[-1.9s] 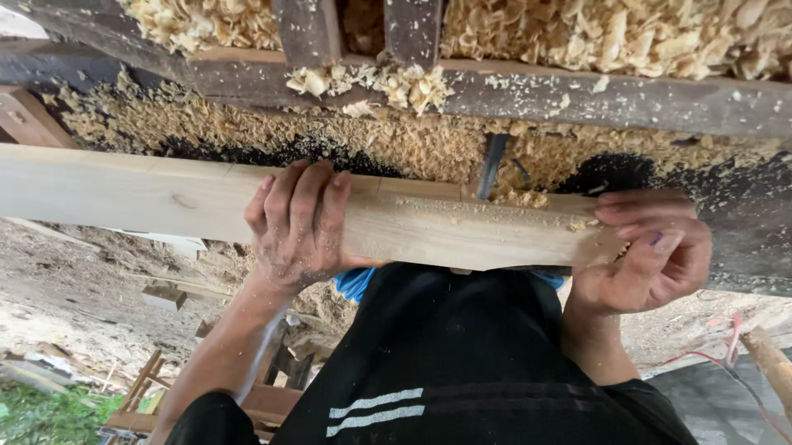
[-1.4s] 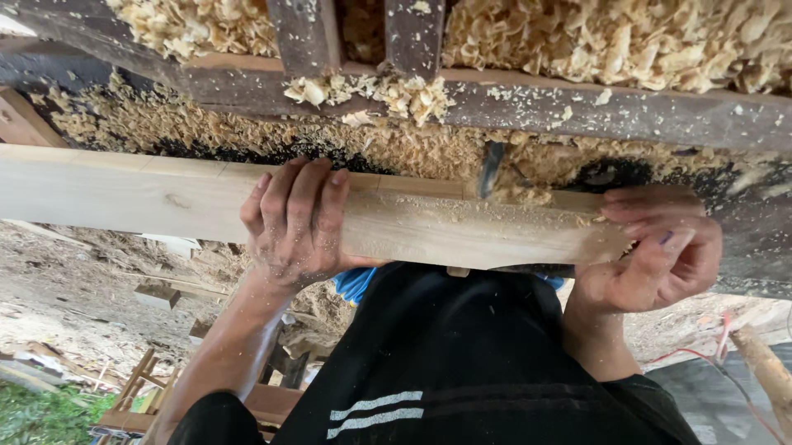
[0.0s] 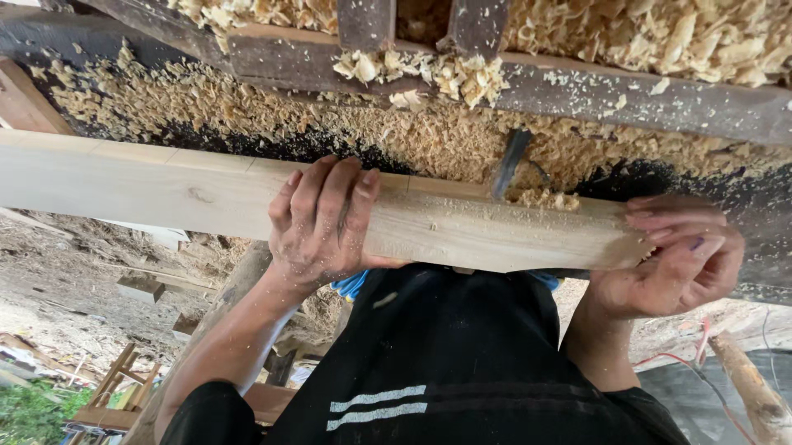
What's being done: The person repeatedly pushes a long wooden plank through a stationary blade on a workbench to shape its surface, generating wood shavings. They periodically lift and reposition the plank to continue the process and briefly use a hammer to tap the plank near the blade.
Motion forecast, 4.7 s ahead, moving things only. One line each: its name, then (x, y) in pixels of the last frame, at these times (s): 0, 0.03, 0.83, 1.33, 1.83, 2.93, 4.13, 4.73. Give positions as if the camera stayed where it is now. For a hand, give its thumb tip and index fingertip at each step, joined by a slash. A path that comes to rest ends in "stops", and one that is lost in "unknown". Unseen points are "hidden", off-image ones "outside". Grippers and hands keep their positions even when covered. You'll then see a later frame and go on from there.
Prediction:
long pale wooden plank: (377, 218) (377, 217) (375, 206) (365, 226) (373, 208) (378, 206) (377, 208) (375, 183)
left hand: (410, 261)/(368, 169) (410, 261)/(367, 169) (411, 252)/(364, 162) (408, 256)/(354, 166) (424, 248)/(356, 156) (419, 245)/(358, 163) (421, 228)/(354, 130) (416, 220)/(349, 132)
right hand: (699, 246)/(666, 250) (699, 246)/(665, 250) (723, 232)/(682, 234) (683, 212)/(654, 212) (744, 203)/(696, 198) (744, 207)/(695, 211) (719, 194)/(677, 188) (719, 177)/(675, 165)

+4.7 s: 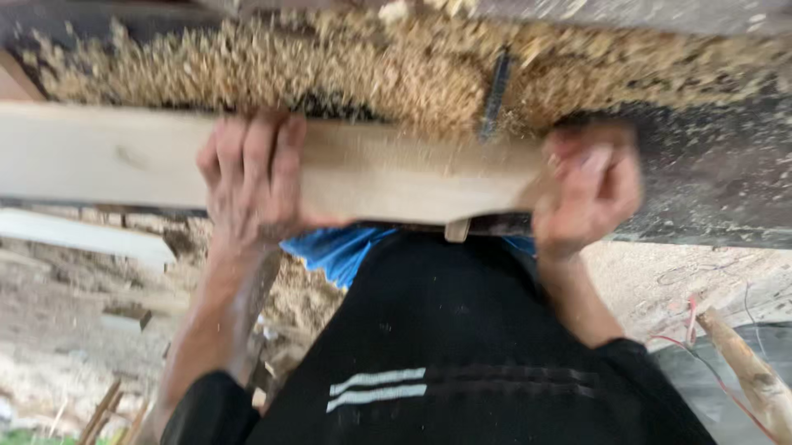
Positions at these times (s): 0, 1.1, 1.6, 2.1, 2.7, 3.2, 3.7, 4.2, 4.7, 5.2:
long pale wooden plank: (309, 171) (299, 186) (299, 180) (305, 161) (305, 164) (302, 163) (266, 201) (253, 174) (256, 158) (251, 155)
left hand: (356, 213)/(291, 129) (354, 219)/(275, 138) (349, 215)/(274, 130) (356, 217)/(287, 115) (355, 208)/(284, 112) (359, 208)/(283, 111) (325, 250)/(249, 129) (302, 218)/(237, 119) (300, 198)/(236, 108) (303, 199)/(233, 104)
right hand: (594, 163)/(568, 159) (539, 123)/(551, 140) (532, 134)/(546, 154) (543, 133)/(546, 134) (567, 116)/(565, 109) (561, 145)/(563, 134) (406, 271)/(463, 183) (428, 236)/(496, 140) (432, 230)/(499, 145) (436, 225)/(500, 135)

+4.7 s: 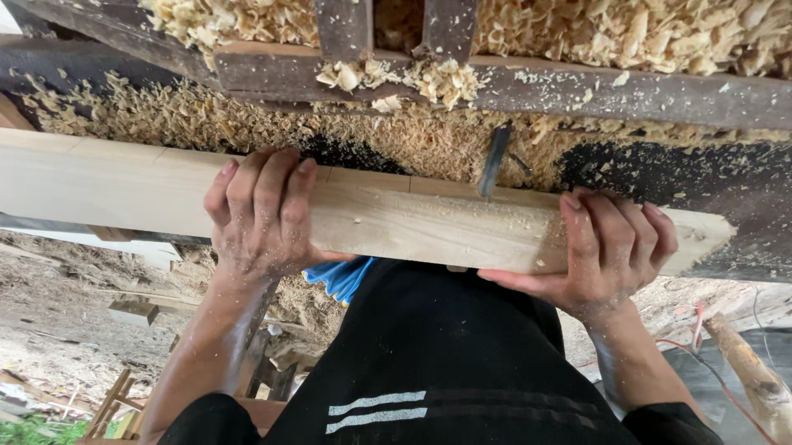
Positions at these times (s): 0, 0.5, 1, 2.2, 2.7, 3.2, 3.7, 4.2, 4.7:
long pale wooden plank: (322, 210) (318, 207) (312, 187) (330, 211) (323, 202) (319, 191) (329, 208) (330, 202) (328, 222)
left hand: (364, 248)/(305, 164) (366, 249)/(301, 158) (369, 240)/(300, 155) (364, 251)/(311, 160) (370, 250)/(312, 154) (379, 240)/(314, 147) (369, 248)/(317, 157) (369, 243)/(317, 154) (379, 242)/(317, 158)
right hand: (487, 277)/(564, 203) (491, 271)/(566, 193) (487, 260)/(565, 181) (484, 277)/(567, 209) (492, 273)/(574, 201) (477, 258)/(569, 172) (487, 276)/(569, 211) (494, 273)/(572, 204) (484, 270)/(566, 191)

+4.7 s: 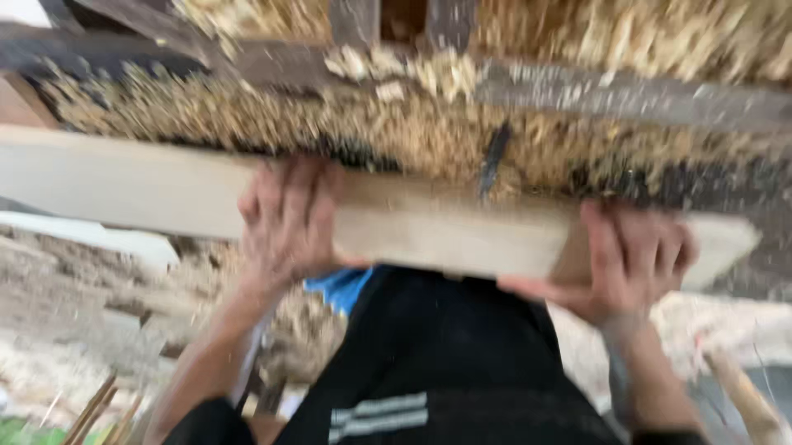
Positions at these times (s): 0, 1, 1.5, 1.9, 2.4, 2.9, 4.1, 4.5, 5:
long pale wooden plank: (344, 216) (336, 213) (334, 200) (335, 223) (333, 210) (329, 195) (341, 214) (337, 207) (334, 215)
left hand: (395, 238)/(334, 151) (374, 258)/(324, 165) (382, 245)/(320, 166) (372, 264)/(325, 169) (363, 251)/(325, 157) (375, 234)/(321, 154) (373, 259)/(335, 165) (373, 253)/(327, 163) (370, 240)/(320, 147)
right hand: (501, 268)/(590, 188) (508, 283)/(592, 214) (503, 275)/(584, 201) (489, 286)/(569, 220) (488, 288)/(574, 224) (512, 276)/(594, 198) (492, 290)/(580, 229) (502, 287)/(586, 222) (479, 265)/(565, 194)

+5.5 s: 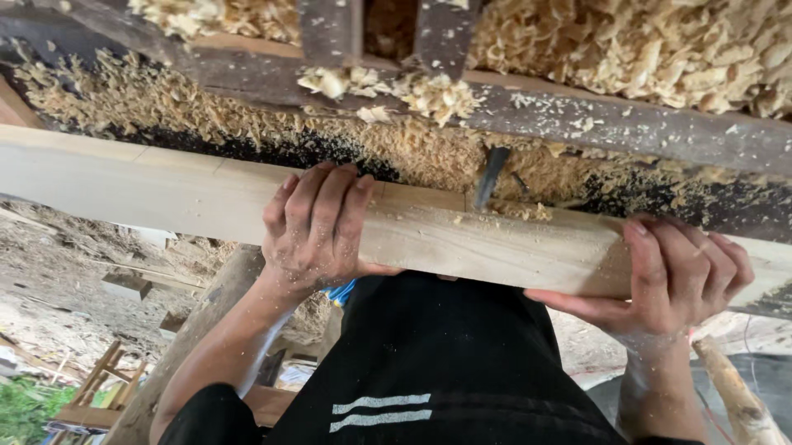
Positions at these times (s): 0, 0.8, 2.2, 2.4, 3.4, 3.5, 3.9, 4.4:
long pale wooden plank: (371, 224) (373, 214) (387, 220) (386, 221) (379, 215) (366, 222) (360, 228) (350, 221)
left hand: (406, 266)/(362, 174) (408, 256)/(364, 163) (418, 265)/(375, 172) (419, 264)/(373, 170) (424, 280)/(369, 181) (431, 261)/(365, 142) (416, 240)/(348, 138) (408, 258)/(335, 167)
right hand: (533, 294)/(622, 231) (544, 296)/(637, 226) (567, 293)/(658, 233) (568, 295)/(657, 232) (553, 274)/(645, 216) (541, 263)/(645, 189) (522, 271)/(627, 183) (528, 284)/(626, 207)

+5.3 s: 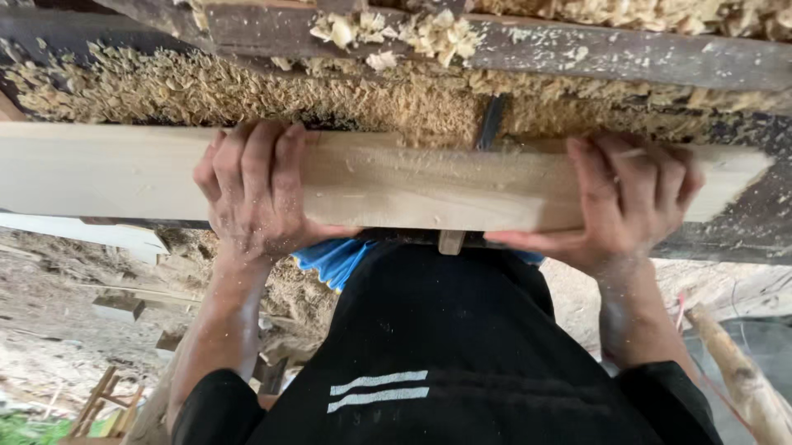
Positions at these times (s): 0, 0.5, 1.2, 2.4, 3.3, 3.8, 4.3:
long pale wooden plank: (314, 179) (324, 190) (363, 203) (339, 206) (385, 215) (375, 236) (341, 203)
left hand: (355, 231)/(294, 152) (366, 228)/(314, 134) (400, 242)/(367, 138) (387, 237)/(314, 168) (402, 219)/(373, 157) (390, 222)/(364, 147) (387, 262)/(331, 174)
right hand: (496, 242)/(570, 153) (489, 263)/(559, 204) (523, 275)/(620, 225) (539, 234)/(606, 166) (521, 258)/(610, 209) (514, 271)/(622, 216) (509, 278)/(588, 231)

